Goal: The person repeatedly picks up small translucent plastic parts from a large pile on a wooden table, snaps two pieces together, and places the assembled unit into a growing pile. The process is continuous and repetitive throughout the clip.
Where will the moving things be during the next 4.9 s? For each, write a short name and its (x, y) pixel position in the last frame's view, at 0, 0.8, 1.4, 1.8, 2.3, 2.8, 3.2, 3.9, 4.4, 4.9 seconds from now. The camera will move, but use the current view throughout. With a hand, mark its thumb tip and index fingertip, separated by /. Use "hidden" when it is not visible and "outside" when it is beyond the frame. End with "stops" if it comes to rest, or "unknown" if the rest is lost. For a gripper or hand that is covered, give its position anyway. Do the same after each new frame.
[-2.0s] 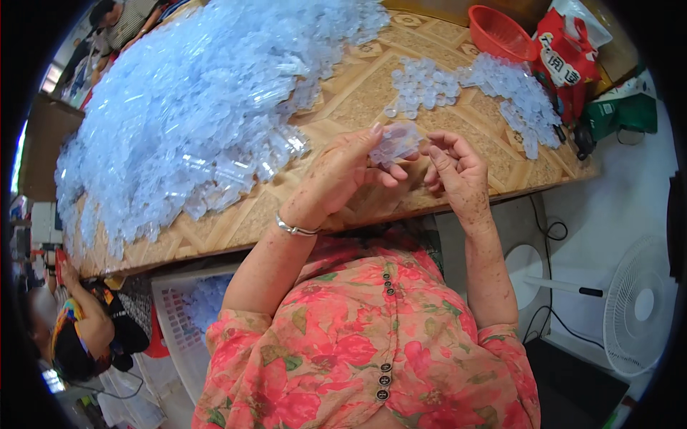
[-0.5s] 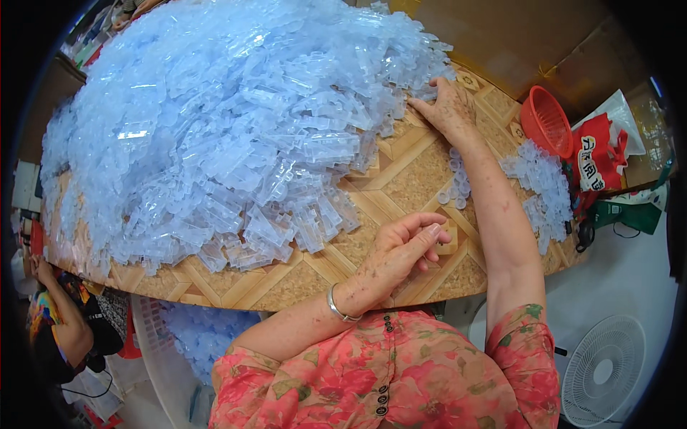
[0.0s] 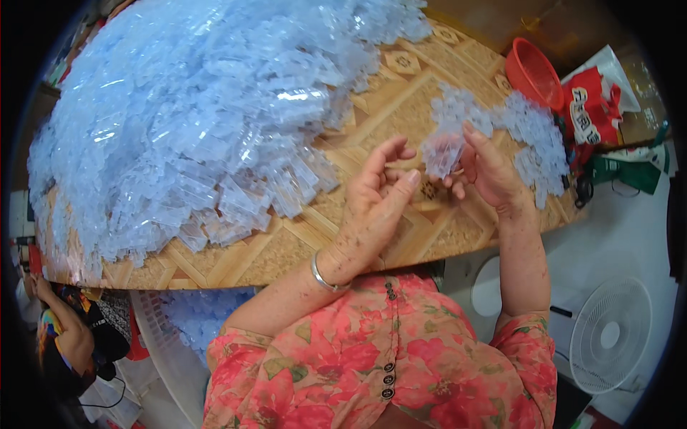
translucent plastic shell: (442, 153) (426, 191) (418, 174) (430, 174) (447, 192) (438, 232) (461, 214) hidden hidden hidden
translucent plastic shell: hidden (526, 166) (467, 192) (478, 189) (493, 184) (493, 184) (493, 184) (479, 182) (522, 152) (527, 169)
left hand: (416, 172)/(408, 141) (424, 188)/(426, 172) (382, 150)/(417, 156) (395, 157)/(417, 156) (431, 190)/(439, 169) (438, 213)/(440, 182) (443, 209)/(438, 182) (438, 220)/(439, 193) (437, 223)/(438, 195) (437, 223)/(439, 198)
right hand: (464, 123)/(429, 142) (513, 174)/(523, 166) (464, 206)/(481, 183) (468, 201)/(489, 181) (473, 209)/(489, 168) (440, 257)/(448, 202) (475, 219)/(486, 203) (482, 200)/(490, 184) (521, 162)/(529, 154) (515, 182)/(526, 160)

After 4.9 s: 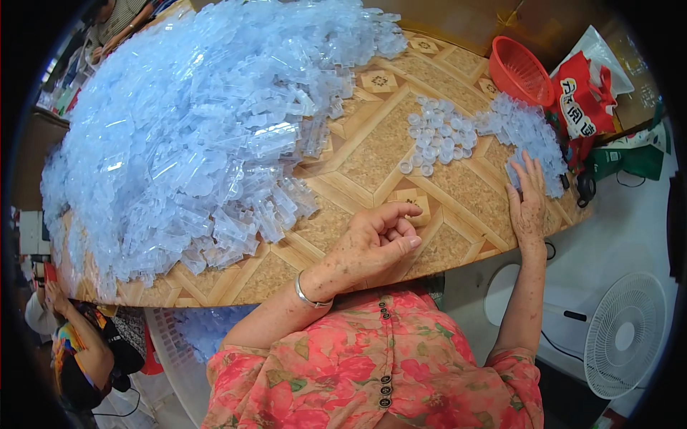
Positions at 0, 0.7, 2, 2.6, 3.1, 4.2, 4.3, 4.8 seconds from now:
translucent plastic shell: hidden hidden (381, 165) (397, 214) (540, 157) hidden hidden hidden
translucent plastic shell: hidden hidden hidden hidden hidden (382, 94) (386, 125) (423, 202)
left hand: (415, 239)/(419, 214) (405, 216)/(412, 198) (355, 173)/(373, 155) (382, 193)/(411, 209) (392, 201)/(410, 202) (377, 184)/(381, 169) (369, 175)/(368, 158) (411, 194)/(423, 189)
right hand: (506, 187)/(515, 162) (394, 57)/(396, 42) (389, 191)/(394, 178) (408, 231)/(406, 188) (534, 151)/(550, 140) (396, 102)/(387, 82) (406, 130)/(392, 107) (442, 204)/(433, 186)

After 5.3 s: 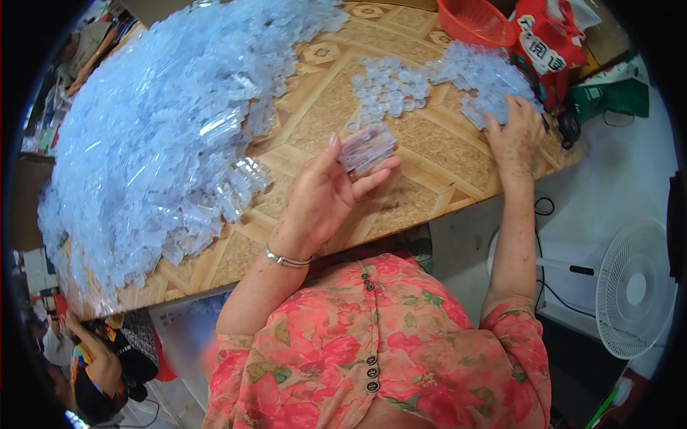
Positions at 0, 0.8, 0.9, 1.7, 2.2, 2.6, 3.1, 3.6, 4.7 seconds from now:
translucent plastic shell: (367, 148) (349, 141) (350, 142) (354, 143) (364, 148) (363, 147) (366, 147) (368, 147) (380, 165)
narrow translucent plastic piece: hidden (414, 141) (404, 144) (396, 145) (368, 148) (365, 148) (367, 148) (369, 148) (381, 165)
left hand: (330, 134)/(373, 134) (327, 139)/(353, 123) (327, 139)/(352, 123) (341, 145)/(355, 121) (349, 153)/(359, 119) (348, 158)/(357, 115) (348, 161)/(359, 114) (369, 170)/(363, 118) (379, 187)/(372, 137)
right hand: (492, 112)/(503, 99) (426, 173)/(420, 149) (423, 187)/(414, 154) (398, 181)/(387, 113) (367, 178)/(370, 115) (365, 177)/(368, 115) (367, 177)/(371, 115) (362, 178)/(376, 117) (391, 185)/(386, 140)

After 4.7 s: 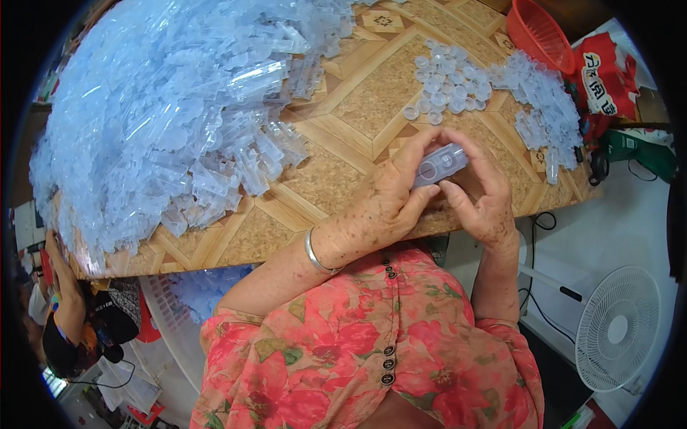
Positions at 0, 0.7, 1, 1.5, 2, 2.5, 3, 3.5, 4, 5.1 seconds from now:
translucent plastic shell: (439, 165) (436, 174) (436, 175) (433, 175) (434, 174) (425, 177) (434, 172) (437, 173) (421, 176) (452, 182)
narrow translucent plastic piece: (440, 165) (437, 174) (437, 175) (434, 175) (435, 174) (425, 177) (434, 172) (437, 173) (421, 176) (452, 182)
small round plastic cap: hidden (436, 118) (441, 128) (471, 144) (450, 174) (441, 172) (431, 170) (434, 171) hidden hidden
left hand: (433, 188)/(441, 134) (422, 185)/(432, 160) (425, 190)/(431, 160) (420, 189)/(426, 157) (420, 188)/(424, 157) (421, 187)/(424, 162) (423, 183)/(427, 160) (428, 184)/(429, 154) (429, 178)/(433, 163) (446, 175)/(454, 177)
right hand: (442, 186)/(450, 140) (446, 140)/(448, 120) (446, 135)/(449, 123) (477, 148)/(485, 137) (451, 181)/(452, 161) (433, 184)/(433, 167) (435, 184)/(437, 163) (437, 182)/(441, 155) (436, 169)/(438, 159) (442, 162)/(447, 159)

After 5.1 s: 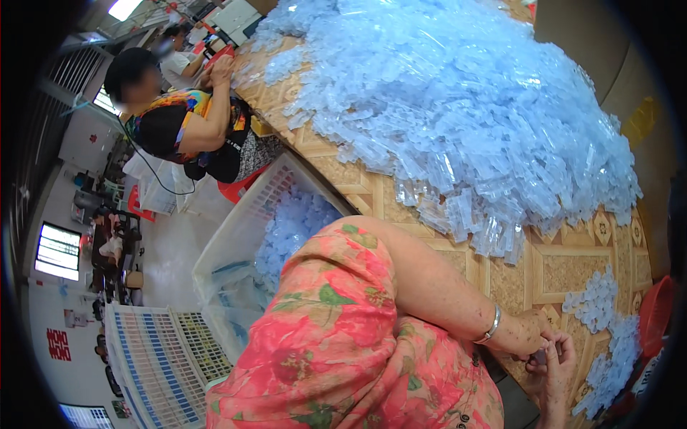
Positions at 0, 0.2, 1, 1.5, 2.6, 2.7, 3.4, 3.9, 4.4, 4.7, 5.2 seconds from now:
translucent plastic shell: hidden hidden hidden hidden (615, 237) (613, 243) (564, 272) (554, 295) (574, 321) (596, 376) hidden
left hand: (542, 348)/(543, 353) (543, 355)/(550, 355) (378, 256)/(403, 233) (554, 318)/(573, 306) (552, 288)/(566, 277) (552, 286)/(566, 277) (567, 251)/(572, 268) (569, 267)/(559, 301) (568, 259)/(554, 307) (567, 265)/(559, 297) (570, 276)/(561, 297)
right hand: (550, 339)/(551, 340) (560, 341)/(555, 338) (552, 341)/(552, 332) (554, 345)/(555, 339) (610, 239)/(614, 237) (607, 244)/(612, 239) (558, 309)/(574, 300) (558, 308)/(580, 290) (567, 336)/(586, 332) (599, 379)/(610, 382) (587, 304)/(595, 285)

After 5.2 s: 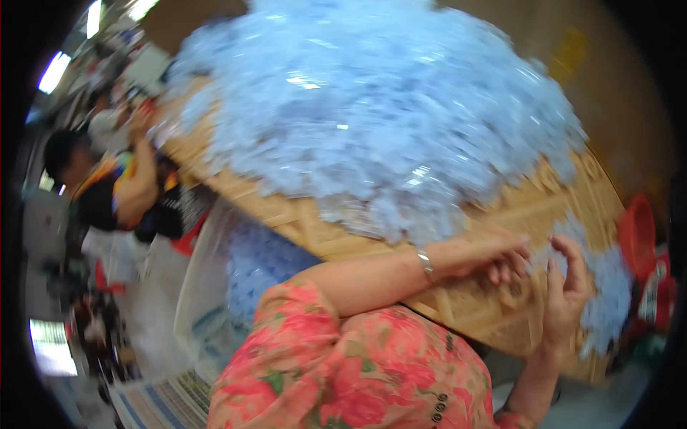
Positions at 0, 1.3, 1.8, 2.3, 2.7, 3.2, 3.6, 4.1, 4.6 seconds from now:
translucent plastic shell: hidden hidden hidden (552, 181) (520, 195) (524, 213) (517, 244) (512, 252) (506, 243)
left hand: (524, 237)/(523, 258) (523, 247)/(526, 255) (520, 247)/(523, 253) (519, 243)/(522, 247) (518, 229)/(519, 227) (519, 228)/(519, 215) (515, 218)/(527, 244) (512, 210)/(524, 246) (509, 209)/(518, 243)
right hand: (550, 260)/(553, 239) (376, 358)/(334, 330) (556, 163)/(569, 144) (564, 173)/(560, 165) (531, 208)/(535, 187) (523, 226)/(527, 208) (527, 262)/(543, 237) (531, 275)/(544, 257) (568, 294)/(581, 279)

